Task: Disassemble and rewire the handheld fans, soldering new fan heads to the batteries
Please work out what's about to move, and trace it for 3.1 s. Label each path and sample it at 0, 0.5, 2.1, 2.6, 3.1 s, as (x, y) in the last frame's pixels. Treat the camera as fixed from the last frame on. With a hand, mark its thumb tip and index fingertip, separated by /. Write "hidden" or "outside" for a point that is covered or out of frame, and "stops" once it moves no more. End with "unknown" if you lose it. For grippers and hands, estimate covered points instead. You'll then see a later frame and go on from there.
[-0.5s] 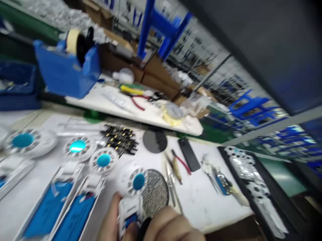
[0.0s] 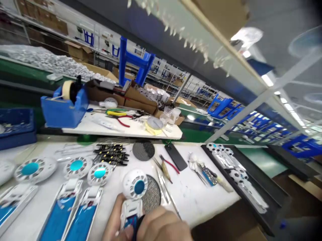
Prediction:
white handheld fan with blue battery: (124, 207) (120, 204) (126, 199) (127, 198) (131, 201)
black electric screwdriver: hidden (178, 168) (128, 208) (144, 209) (155, 210)

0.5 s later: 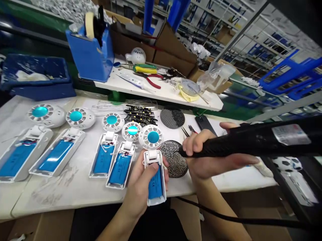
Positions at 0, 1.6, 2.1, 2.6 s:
white handheld fan with blue battery: (153, 163) (158, 159) (159, 159) (163, 163)
black electric screwdriver: (247, 142) (167, 169) (179, 173) (186, 175)
left hand: (161, 160)/(160, 158) (161, 168)/(162, 156) (161, 165)/(163, 155) (165, 172)/(167, 156)
right hand: (271, 157)/(223, 125) (186, 187)/(184, 196) unknown

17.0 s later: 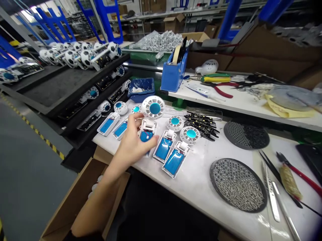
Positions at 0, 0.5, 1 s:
left hand: (158, 138)/(147, 119) (158, 135)/(156, 126) (175, 139)/(165, 139)

